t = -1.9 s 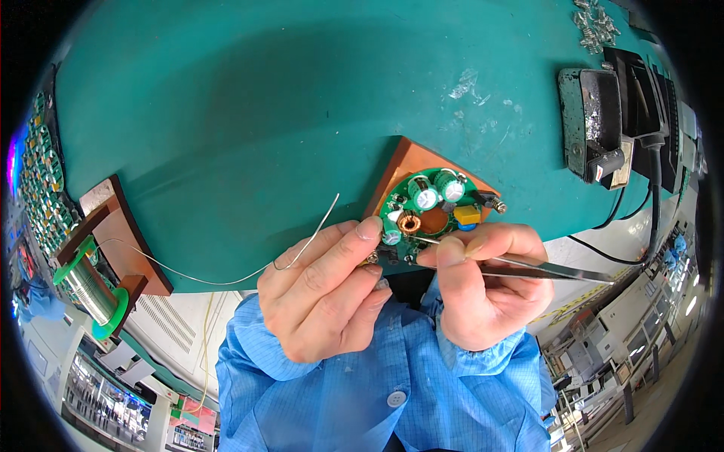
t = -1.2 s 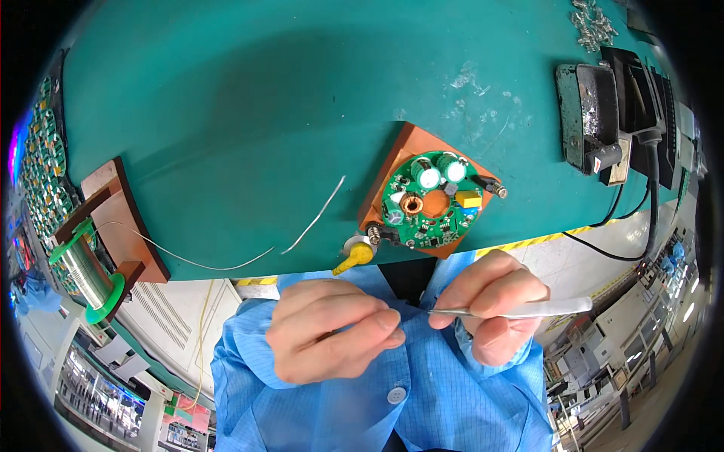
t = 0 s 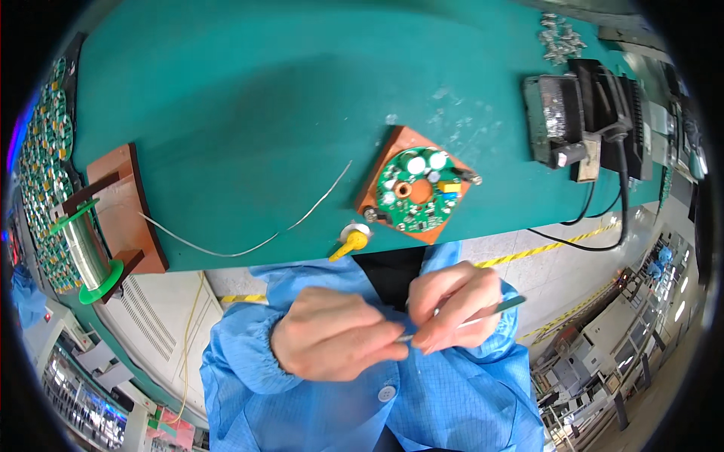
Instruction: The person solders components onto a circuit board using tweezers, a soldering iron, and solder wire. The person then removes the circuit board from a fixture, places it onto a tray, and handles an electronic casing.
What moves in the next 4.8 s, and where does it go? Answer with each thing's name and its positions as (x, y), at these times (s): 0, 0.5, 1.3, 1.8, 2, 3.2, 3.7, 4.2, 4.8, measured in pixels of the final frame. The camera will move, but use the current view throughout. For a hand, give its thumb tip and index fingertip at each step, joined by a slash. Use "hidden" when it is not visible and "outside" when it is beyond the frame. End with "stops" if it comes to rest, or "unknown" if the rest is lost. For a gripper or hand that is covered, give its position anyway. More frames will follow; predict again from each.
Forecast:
metal tweezers: (466, 321) (511, 121) (516, 134) stops
soldering iron with black handle: (619, 140) (619, 140) (622, 234) (495, 285) (478, 276) (472, 274) (478, 272) stops
silver solder wire: (238, 254) (211, 255) (244, 271) (255, 254) stops
left hand: (400, 345)/(394, 328) (312, 210)/(312, 191) (376, 268)/(378, 260) (379, 257)/(378, 250) (382, 257)/(378, 251) (387, 247)/(382, 242) (390, 248)/(384, 242) (391, 245)/(385, 240) (393, 242)/(387, 236)
right hand: (425, 360)/(424, 346) (499, 155)/(513, 169) (619, 284)/(631, 256) (498, 347)/(517, 322) (479, 344)/(496, 310) (480, 351)/(504, 307) (500, 345)/(514, 297) (490, 353)/(510, 304) (495, 352)/(514, 303)

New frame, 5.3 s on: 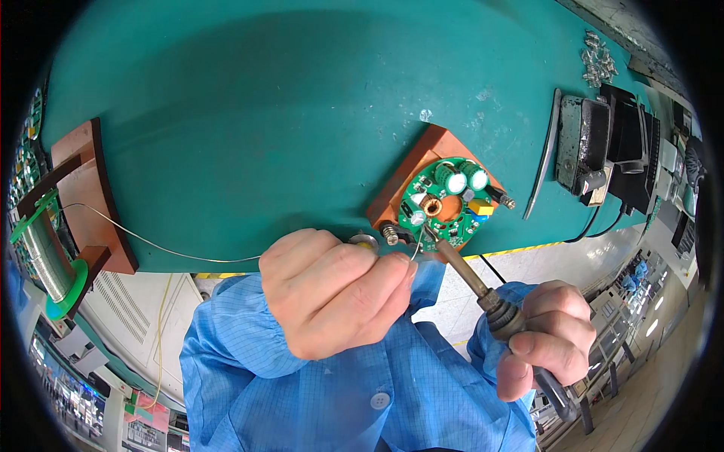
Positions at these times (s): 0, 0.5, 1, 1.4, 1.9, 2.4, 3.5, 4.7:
soldering iron with black handle: (503, 318) (508, 320) (505, 318) (509, 319) (503, 318) (505, 326) (533, 323) (481, 326)
right hand: (493, 381)/(516, 341) (493, 373)/(521, 339) (493, 368)/(520, 342) (497, 372)/(525, 343) (499, 361)/(520, 342) (494, 393)/(509, 354) (527, 397)/(547, 342) (468, 384)/(487, 349)

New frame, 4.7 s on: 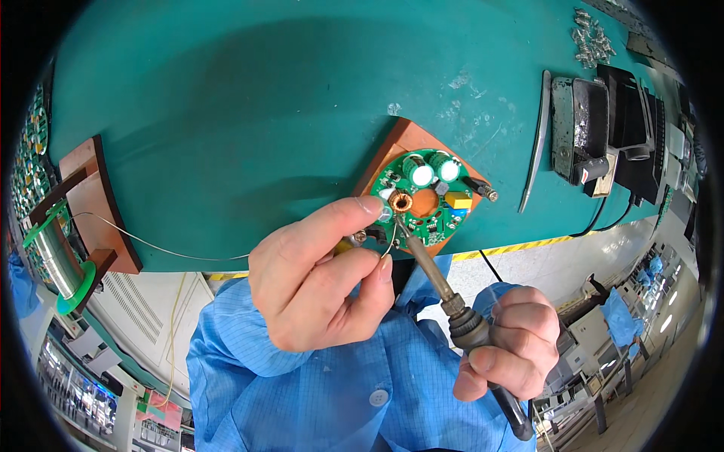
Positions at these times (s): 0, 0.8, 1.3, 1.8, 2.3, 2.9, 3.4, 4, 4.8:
soldering iron with black handle: (467, 327) (473, 324) (472, 326) (476, 325) (484, 328) (473, 325) (484, 324) (494, 326) (584, 236)
silver solder wire: (235, 258) (235, 258) (235, 259) (235, 259) (235, 258) (234, 259) (235, 258) (235, 258) (204, 270)
left hand: (385, 252)/(367, 249) (372, 251)/(369, 250) (373, 249)/(370, 248) (375, 250)/(369, 250) (376, 258)/(368, 251) (377, 249)/(370, 247) (381, 240)/(374, 243) (379, 248)/(374, 250) (360, 266)/(345, 271)
right hand: (452, 388)/(473, 351) (451, 413)/(487, 351) (454, 387)/(479, 350) (455, 410)/(489, 350) (461, 414)/(494, 352) (453, 395)/(480, 350) (458, 412)/(495, 349) (476, 397)/(501, 346) (549, 315)/(588, 261)

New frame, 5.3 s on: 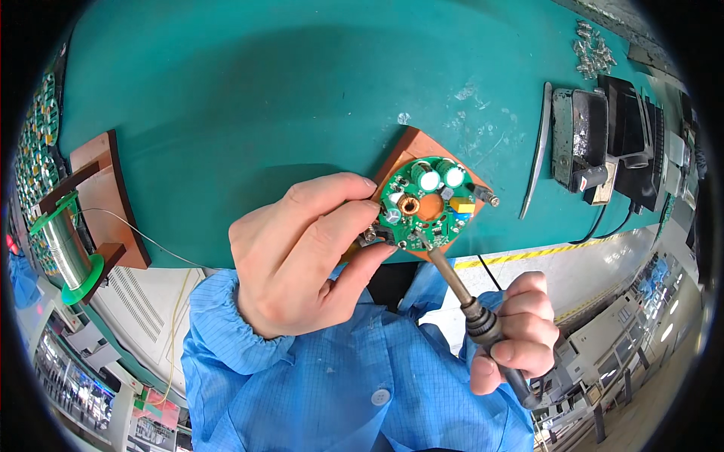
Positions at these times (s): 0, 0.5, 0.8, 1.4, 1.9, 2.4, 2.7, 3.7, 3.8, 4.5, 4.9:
soldering iron with black handle: (482, 324) (470, 316) (583, 306) (629, 233) (628, 229) (624, 284) (491, 316) (462, 315) (462, 314) (463, 314) (595, 282)
round green circuit board in brown fixture: (428, 202) (426, 202) (412, 201) (377, 187) (371, 183) (427, 197) (425, 198) (428, 201) stops
left hand: (376, 236)/(371, 206) (372, 236)/(367, 209) (361, 233)/(361, 203) (332, 225)/(335, 199) (325, 218)/(321, 194) (374, 231)/(370, 205) (374, 229)/(368, 208) (374, 232)/(365, 216) stops
right hand: (469, 380)/(487, 349) (457, 356)/(473, 350) (556, 377)/(570, 351) (624, 201)/(644, 225) (622, 200)/(643, 225) (602, 330)/(618, 306) (484, 357)/(498, 339) (441, 376)/(454, 341) (440, 375)/(453, 342) (446, 373)/(461, 340) (555, 327)/(585, 301)

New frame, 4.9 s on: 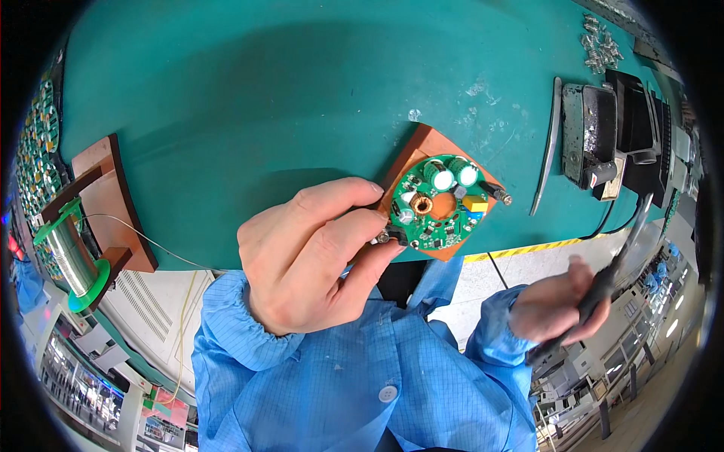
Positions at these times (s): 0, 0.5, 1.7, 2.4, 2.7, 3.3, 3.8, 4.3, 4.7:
soldering iron with black handle: (605, 280) (577, 243) (574, 293) (574, 304) (576, 307) (571, 310) (568, 315) (563, 306) (558, 295)
round green circuit board in brown fixture: (440, 200) (438, 199) (456, 381) (454, 387) (459, 388) (452, 397) (451, 398) (447, 397) (444, 393)
left hand: (383, 232)/(374, 217) (373, 228)/(371, 215) (389, 385)/(460, 250) (401, 419)/(455, 228) (406, 422)/(455, 229) (400, 408)/(484, 264) (391, 406)/(488, 278) (391, 404)/(499, 292) (396, 408)/(485, 282)
right hand: (565, 326)/(595, 300) (511, 294)/(577, 254) (426, 405)/(578, 312) (420, 415)/(581, 333) (422, 414)/(581, 334) (431, 412)/(576, 335) (423, 400)/(571, 342) (400, 381)/(565, 336) (403, 387)/(568, 319)

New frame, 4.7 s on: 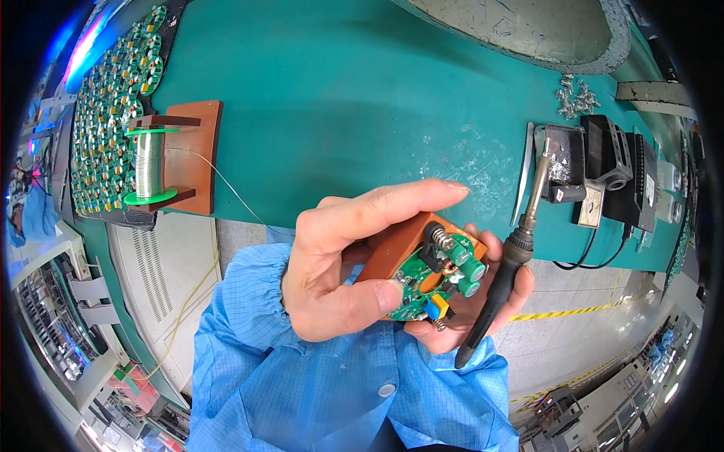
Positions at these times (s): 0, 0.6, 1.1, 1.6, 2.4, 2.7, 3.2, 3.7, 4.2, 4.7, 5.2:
soldering iron with black handle: (518, 246) (530, 234) (494, 195) (497, 201) (507, 236) (520, 230) (554, 246) (490, 295) (467, 277) stops
silver solder wire: (240, 199) (240, 199) (240, 199) (240, 199) (182, 256) (183, 241) (194, 203) (312, 116) (331, 114) stops
round green circuit board in brown fixture: (425, 275) (433, 248) (434, 203) (430, 195) (430, 195) (430, 195) (430, 195) (433, 197) (430, 192) stops
left hand: (388, 289)/(444, 182) (387, 249)/(417, 171) (384, 236)/(380, 202) (352, 266)/(356, 249) (430, 288)/(422, 287) (433, 272)/(433, 264) (401, 231)/(406, 227) (402, 231)/(388, 230) (395, 229)/(378, 230) (407, 227)/(384, 228) (407, 223)/(387, 226)
right hand: (392, 337)/(533, 272) (420, 295)/(537, 252) (399, 247)/(484, 200) (416, 243)/(494, 195) (469, 270)/(513, 250) (477, 260)/(529, 243) (528, 308)/(562, 257) (489, 315)/(497, 313) (458, 302)/(470, 297) (453, 310)/(469, 295) (450, 309)/(471, 292)

